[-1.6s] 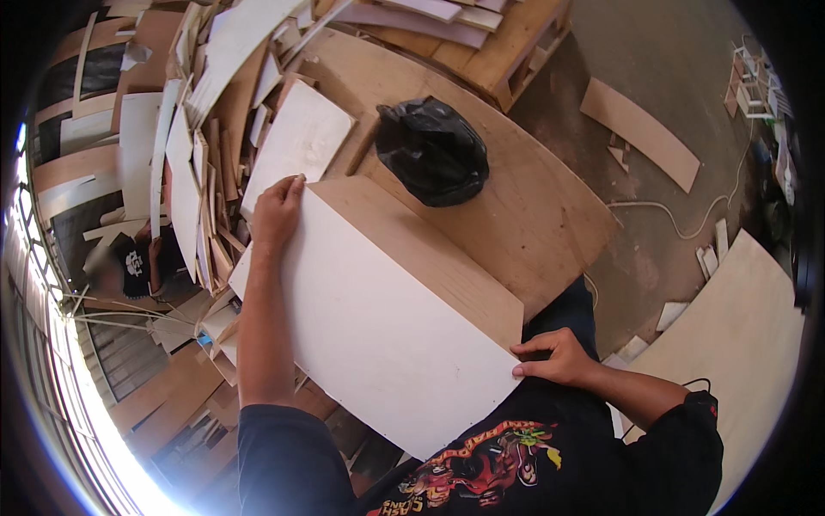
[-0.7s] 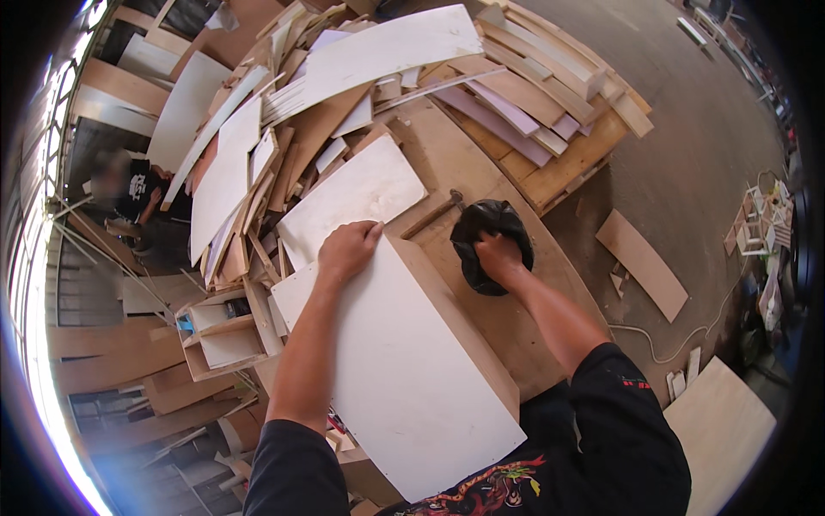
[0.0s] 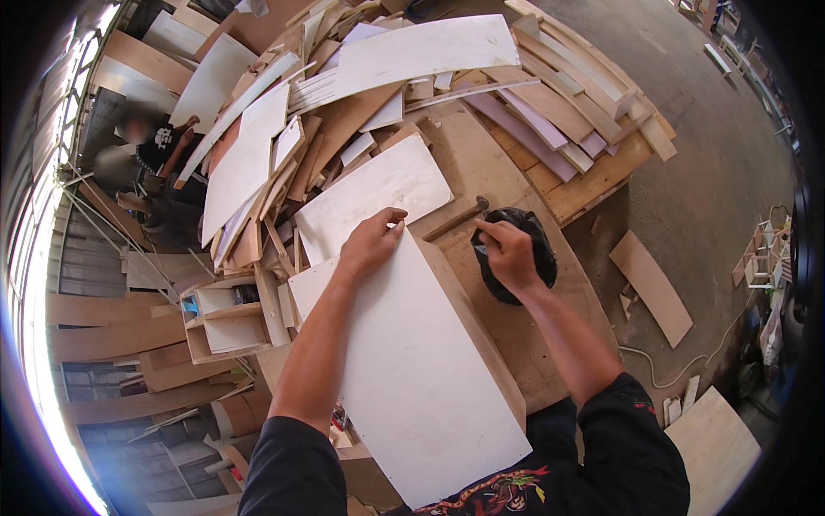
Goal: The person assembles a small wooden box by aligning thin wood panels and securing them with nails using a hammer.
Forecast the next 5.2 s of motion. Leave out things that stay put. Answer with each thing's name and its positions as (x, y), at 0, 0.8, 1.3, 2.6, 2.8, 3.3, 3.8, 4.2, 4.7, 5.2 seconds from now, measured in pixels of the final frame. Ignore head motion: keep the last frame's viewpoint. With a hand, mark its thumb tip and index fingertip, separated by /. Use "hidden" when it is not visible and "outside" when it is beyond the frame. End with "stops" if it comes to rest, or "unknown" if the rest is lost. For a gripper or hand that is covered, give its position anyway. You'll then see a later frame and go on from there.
small nail: (478, 222) (410, 220) (407, 220) (405, 236) (402, 234) (395, 232) (401, 225) stops
left hand: (400, 224)/(403, 216) (413, 229)/(408, 223) (407, 223)/(403, 219) (404, 239)/(400, 235) (403, 236)/(398, 232) (394, 231)/(390, 229) stops
right hand: (486, 236)/(480, 224) (414, 211)/(412, 191) (446, 221)/(451, 205) (449, 231)/(455, 216) (450, 235)/(459, 221) (399, 235)/(388, 245) (397, 232)/(387, 254) (401, 232)/(404, 253) (402, 234)/(401, 246) (400, 233)/(400, 245)

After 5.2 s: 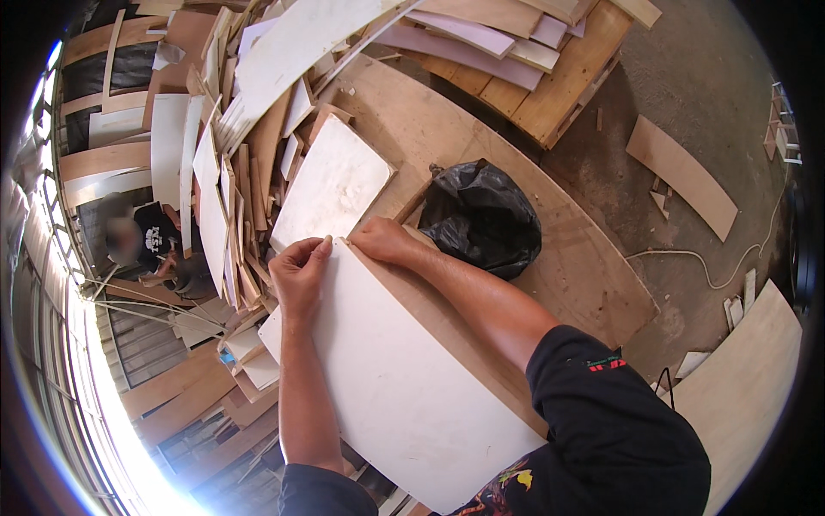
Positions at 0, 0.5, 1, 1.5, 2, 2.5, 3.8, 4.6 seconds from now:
open wooden box with white side: (402, 364) (402, 365) (401, 365) (403, 367) (404, 371) (405, 374) (403, 370) (424, 385)
right hand: (352, 234)/(362, 242) (353, 237)/(363, 241) (354, 240)/(364, 245) (357, 231)/(364, 235) (355, 233)/(365, 239) (356, 245)/(364, 251) (356, 239)/(363, 246) (448, 368)/(446, 345)

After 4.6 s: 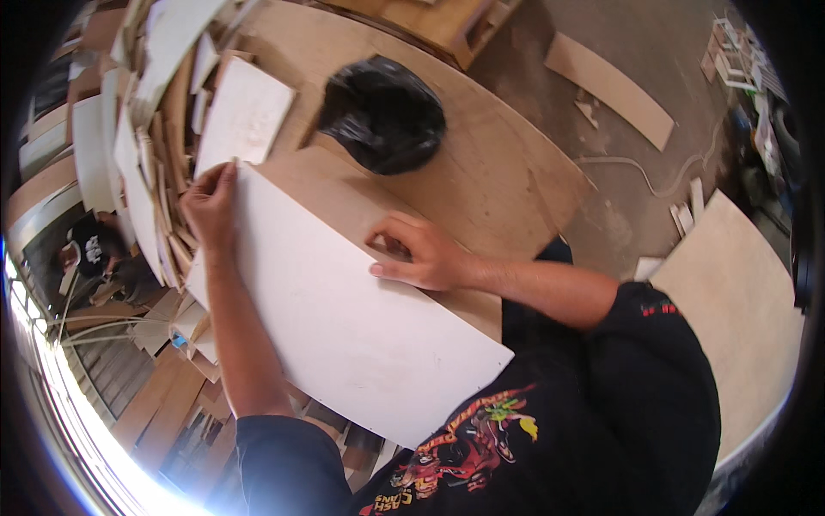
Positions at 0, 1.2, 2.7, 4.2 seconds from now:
open wooden box with white side: (358, 297) (338, 295) (342, 296) (349, 353)
wooden-handled hammer: (311, 129) (328, 101) (346, 144) (351, 130)
small nail: (235, 163) (260, 184) (249, 198) hidden
left hand: (232, 164)/(231, 162) (257, 186)/(255, 183) (245, 200)/(244, 200) (225, 331)/(226, 320)
right hand: (377, 268)/(371, 246) (338, 99)/(336, 91) (357, 215)/(369, 207) (357, 380)/(355, 368)

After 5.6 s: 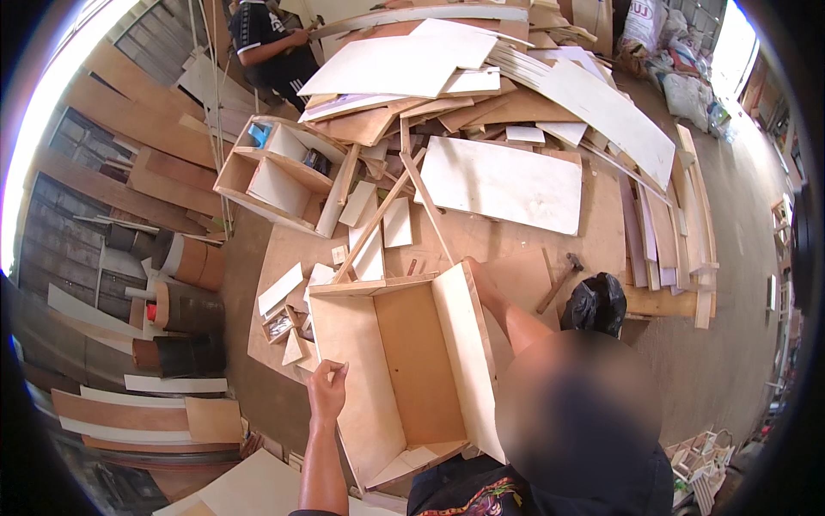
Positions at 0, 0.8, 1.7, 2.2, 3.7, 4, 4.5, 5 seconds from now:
open wooden box with white side: (406, 368) (410, 374) (424, 381) (442, 379) (477, 386) (482, 381) (465, 376) (472, 362)
rectangular plywood panel: (513, 310) (513, 310) (522, 356) (532, 373) (655, 367) (596, 432) (629, 381) (688, 310)
long thin wooden strip: (429, 209) (500, 168) stops
left hand: (346, 364)/(340, 368) (346, 366)/(339, 369) (365, 354)/(359, 355) (377, 345)/(371, 345) (496, 319)/(496, 313) (501, 318)/(503, 314) (323, 343)/(327, 342) (366, 356)/(364, 350)
right hand: (456, 271)/(458, 267) (525, 277)/(546, 258) (507, 333)/(535, 308) (529, 346)/(545, 335) (702, 387)/(713, 380) (643, 446)/(664, 436) (653, 422)/(654, 409) (671, 340)/(659, 329)

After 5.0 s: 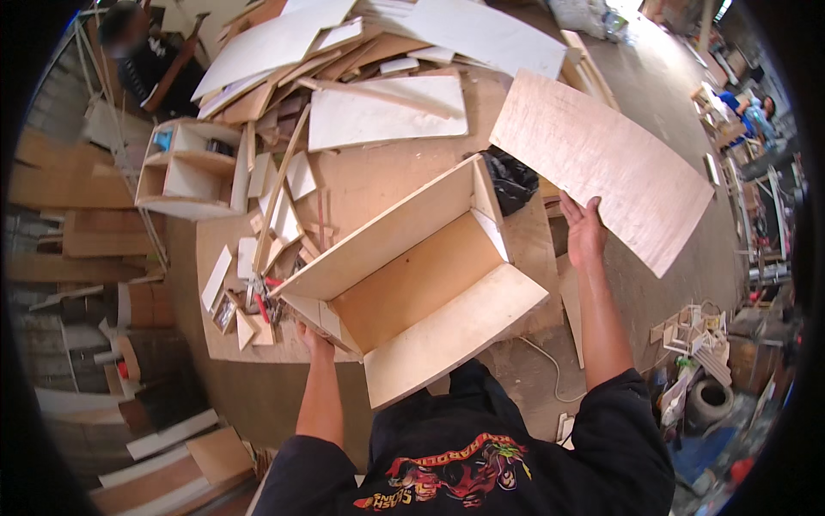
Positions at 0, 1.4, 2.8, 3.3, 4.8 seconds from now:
open wooden box with white side: (410, 284) (409, 308) (399, 322) (390, 322) (394, 310)
rectangular plywood panel: (603, 165) (559, 245) (603, 273) (462, 229) (411, 221)
left hand: (311, 314)/(307, 308) (296, 314)/(309, 304) (314, 265)/(323, 264) (286, 287)/(289, 291) (418, 358)/(425, 348)
right hand: (596, 196)/(582, 195) (530, 263)/(507, 263) (576, 301)/(570, 291) (506, 258)/(498, 235) (414, 245)/(437, 240)

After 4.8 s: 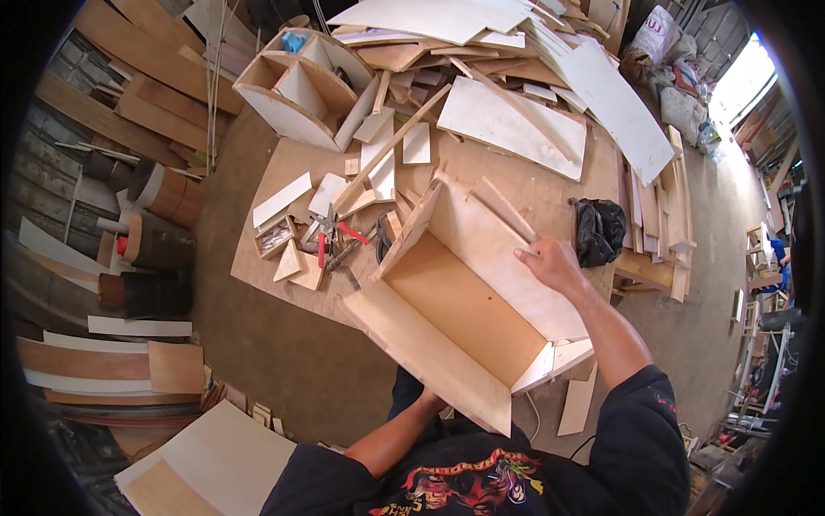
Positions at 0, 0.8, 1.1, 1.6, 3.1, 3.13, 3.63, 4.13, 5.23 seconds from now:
open wooden box with white side: (467, 307) (511, 267) (500, 256) (492, 254) (499, 251) stops
rectangular plywood panel: (522, 232) (605, 258) (588, 297) (483, 334) (503, 341) (504, 342) (500, 303) (504, 302) (496, 300)
left hand: (449, 363)/(456, 357) (415, 331)/(417, 332) (378, 276)/(390, 270) (366, 197)/(370, 201) (360, 208)/(363, 212) (359, 217)/(363, 222) (392, 300)/(393, 296) (397, 308)/(400, 310) (392, 299)/(391, 301)
right hand: (518, 254)/(535, 259) (582, 257)/(590, 280) (561, 299)/(558, 323) (513, 309)/(508, 329) (542, 343)/(546, 336) (543, 341)/(546, 333) (537, 295)/(532, 296) (532, 299)/(536, 288) (519, 308)/(533, 301)

